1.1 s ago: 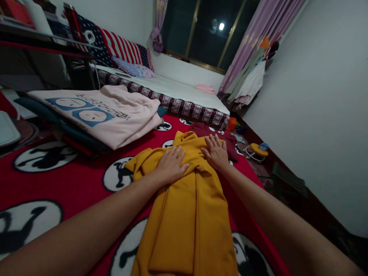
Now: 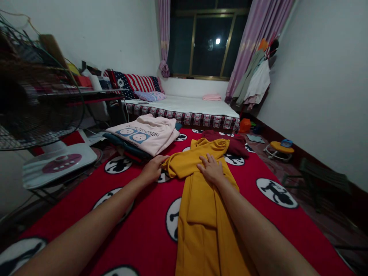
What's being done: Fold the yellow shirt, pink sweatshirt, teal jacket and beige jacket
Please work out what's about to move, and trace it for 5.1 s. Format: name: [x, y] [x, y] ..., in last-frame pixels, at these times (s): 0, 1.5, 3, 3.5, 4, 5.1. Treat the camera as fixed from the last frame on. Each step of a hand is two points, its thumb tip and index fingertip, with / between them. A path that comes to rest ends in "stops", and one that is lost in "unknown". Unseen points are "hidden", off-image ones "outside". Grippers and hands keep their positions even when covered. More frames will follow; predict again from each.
yellow shirt: [206, 195] [213, 192] [212, 209] [211, 207] [210, 196] [210, 189]
left hand: [161, 166]/[171, 157] [273, 237]/[265, 218] [215, 188]/[210, 172] [207, 180]/[202, 168] [206, 181]/[205, 171] [201, 173]/[204, 168]
right hand: [198, 164]/[200, 156] [216, 149]/[212, 151] [211, 168]/[209, 159] [215, 173]/[213, 165] [216, 151]/[214, 152] [213, 141]/[210, 140]

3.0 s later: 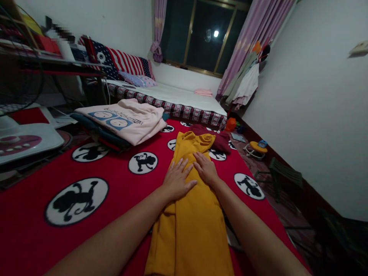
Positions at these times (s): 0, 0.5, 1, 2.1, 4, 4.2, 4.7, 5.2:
yellow shirt: [191, 201] [190, 199] [191, 189] [191, 182] [194, 220] [198, 172] [195, 176] [196, 171]
left hand: [196, 181]/[193, 165] [189, 173]/[186, 161] [188, 174]/[189, 164] [184, 167]/[188, 162] [168, 261]/[172, 266] [181, 159]/[177, 158] [180, 176]/[179, 163] [197, 169]/[200, 160]
right hand: [195, 161]/[193, 153] [198, 167]/[197, 159] [201, 145]/[200, 146] [200, 135]/[197, 134] [214, 261]/[205, 255] [213, 173]/[212, 166] [211, 174]/[212, 166] [202, 162]/[200, 154]

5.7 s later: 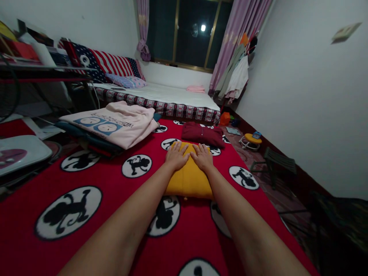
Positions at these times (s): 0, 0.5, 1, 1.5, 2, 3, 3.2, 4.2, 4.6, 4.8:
yellow shirt: [189, 172] [188, 168] [193, 155] [191, 172] [191, 167] [190, 175] [192, 174] [195, 176] [195, 173] [194, 173]
left hand: [189, 154]/[187, 145] [183, 163]/[177, 154] [182, 137]/[178, 130] [158, 195]/[175, 191] [181, 196]/[184, 186] [201, 172]/[194, 157] stops
right hand: [191, 152]/[194, 145] [199, 157]/[207, 151] [206, 139]/[208, 135] [219, 197]/[207, 185] [205, 183]/[199, 181] [196, 153]/[196, 150] [195, 144]/[198, 147] [182, 146]/[185, 146] [203, 135]/[208, 131] [201, 136]/[210, 133]

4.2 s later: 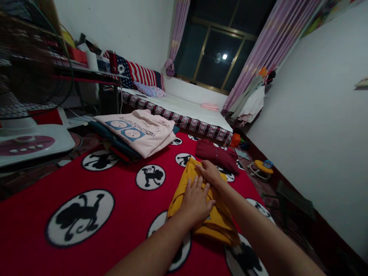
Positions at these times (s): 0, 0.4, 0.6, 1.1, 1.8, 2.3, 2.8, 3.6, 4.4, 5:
yellow shirt: [207, 201] [208, 198] [207, 197] [208, 198] [222, 207] [222, 166] [223, 143] [219, 145] [218, 151] [222, 153]
left hand: [216, 200]/[209, 183] [216, 200]/[210, 181] [217, 199]/[210, 181] [215, 198]/[210, 182] [205, 179]/[209, 179] [183, 172]/[186, 168] [186, 175]/[188, 171] [188, 178]/[191, 177] [188, 178]/[191, 177] [186, 180]/[190, 176]
right hand: [197, 165]/[199, 165] [218, 156]/[223, 153] [216, 156]/[225, 155] [207, 160]/[207, 161] [224, 183]/[220, 180] unknown

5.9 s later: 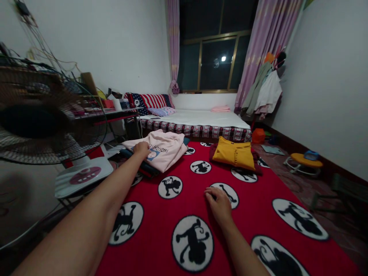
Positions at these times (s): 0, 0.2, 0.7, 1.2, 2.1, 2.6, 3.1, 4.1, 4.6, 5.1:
pink sweatshirt: [160, 147] [162, 146] [158, 212] [163, 208] [205, 250] [287, 208] [206, 274] [201, 261] [206, 268] [189, 256]
right hand: [208, 193]/[204, 193] [209, 190]/[206, 189] [197, 195]/[198, 182] [205, 223]/[203, 221] [225, 247]/[224, 226] outside outside [225, 235]/[222, 227] [298, 205]/[297, 209] [327, 240]/[327, 239]

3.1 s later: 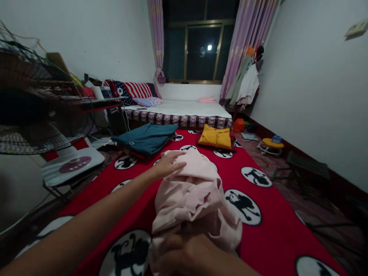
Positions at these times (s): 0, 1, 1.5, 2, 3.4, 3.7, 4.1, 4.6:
pink sweatshirt: [193, 203] [190, 209] [193, 206] [181, 205] [189, 210] [197, 177] [192, 166] [190, 170]
left hand: [185, 165]/[186, 154] [172, 183]/[169, 175] [156, 156]/[154, 157] [119, 157]/[118, 156] [157, 176]/[159, 175] [162, 121]/[164, 114] [188, 178]/[186, 165] [178, 176]/[180, 171]
right hand: outside [206, 190]/[205, 186] [252, 162]/[252, 165] [268, 182]/[268, 182] [218, 188]/[227, 190] [230, 129]/[234, 126] [209, 182]/[208, 168] [214, 190]/[206, 179]

